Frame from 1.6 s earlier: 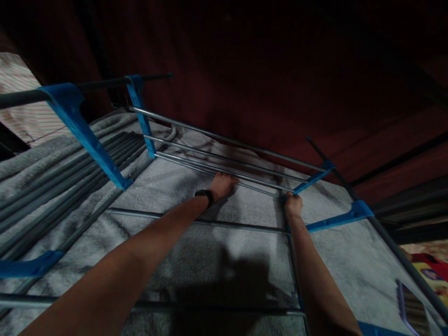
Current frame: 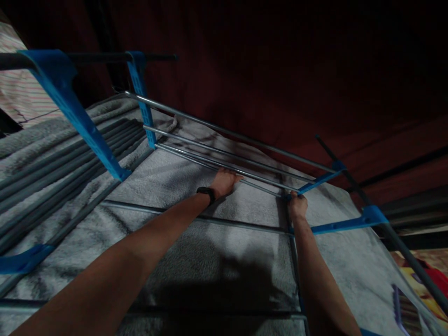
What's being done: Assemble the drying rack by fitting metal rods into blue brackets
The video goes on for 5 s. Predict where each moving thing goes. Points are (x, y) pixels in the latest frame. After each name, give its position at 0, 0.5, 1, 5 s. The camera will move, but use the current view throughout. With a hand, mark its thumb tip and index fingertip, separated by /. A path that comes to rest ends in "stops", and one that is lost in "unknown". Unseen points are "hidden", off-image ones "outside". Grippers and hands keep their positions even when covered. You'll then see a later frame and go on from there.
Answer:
rack side frame with blue brackets: (346, 224) (346, 224) (345, 223) (326, 238)
rack side frame with blue brackets: (81, 123) (81, 123) (81, 123) (91, 132)
thin metal rod: (225, 167) (225, 167) (226, 169) (234, 179)
left hand: (236, 180)/(241, 181) (234, 181)/(242, 180) (232, 182)/(242, 181) (160, 149)/(152, 143)

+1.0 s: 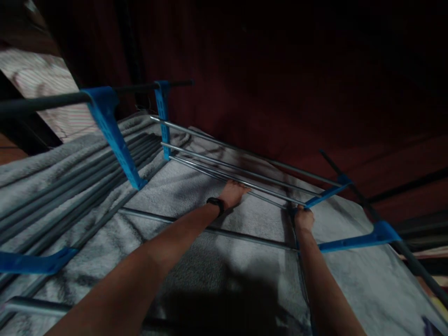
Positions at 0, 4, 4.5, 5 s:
rack side frame with blue brackets: (358, 240) (338, 255) stops
rack side frame with blue brackets: (118, 142) (120, 146) (125, 149) (123, 145)
thin metal rod: (234, 179) (241, 189) stops
left hand: (240, 192)/(249, 191) (174, 159)/(167, 154) (172, 158)/(167, 154) (175, 151)/(172, 142)
right hand: (300, 206)/(298, 209) (184, 161)/(185, 165) (190, 152)/(187, 152) (184, 150)/(183, 149)

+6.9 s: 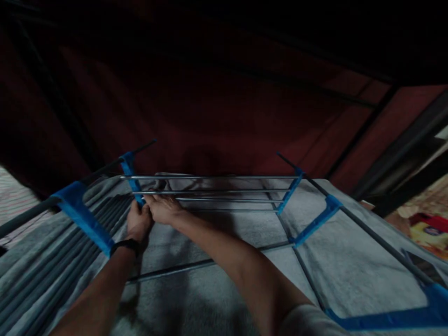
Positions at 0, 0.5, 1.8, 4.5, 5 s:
rack side frame with blue brackets: (317, 222) (317, 222) (317, 222) (325, 220) (326, 218)
rack side frame with blue brackets: (89, 221) (91, 221) (86, 221) (128, 229) (128, 229)
thin metal rod: (210, 199) (221, 205) (223, 208) (219, 209) (218, 208)
thin metal rod: (210, 190) (219, 197) (224, 193) (229, 187) (229, 187)
left hand: (148, 205)/(145, 199) (143, 204)/(134, 191) (133, 184)/(140, 186) (265, 214)/(272, 208) (276, 208)/(284, 210)
right hand: (149, 207)/(139, 201) (177, 201)/(165, 196) (170, 192)/(160, 185) (297, 212)/(292, 207) unknown

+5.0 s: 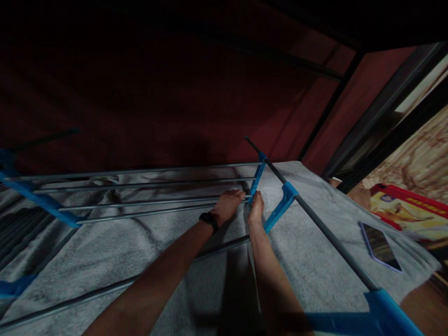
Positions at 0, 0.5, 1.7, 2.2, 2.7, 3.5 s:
thin metal rod: (168, 210) (167, 211) (161, 213) (156, 200) (156, 200) (170, 210)
left hand: (238, 200)/(247, 202) (245, 198)/(249, 192) (247, 192)/(248, 192) (245, 192)/(246, 194) (244, 194)/(245, 195) (216, 226)/(227, 212)

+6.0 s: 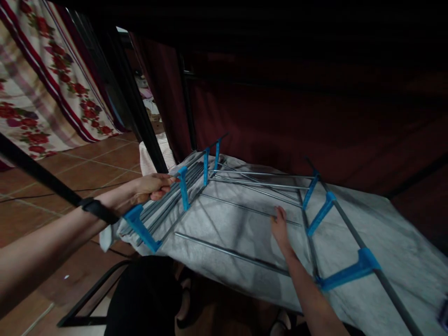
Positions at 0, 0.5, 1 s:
rack side frame with blue brackets: (193, 180) (184, 183) (189, 177)
thin metal rod: (249, 209) (249, 214) (249, 226)
left hand: (176, 181)/(179, 182) (157, 186)/(163, 185) (163, 186)/(170, 183)
right hand: (274, 217)/(276, 208) (268, 221)/(263, 216) (271, 242)/(267, 241)

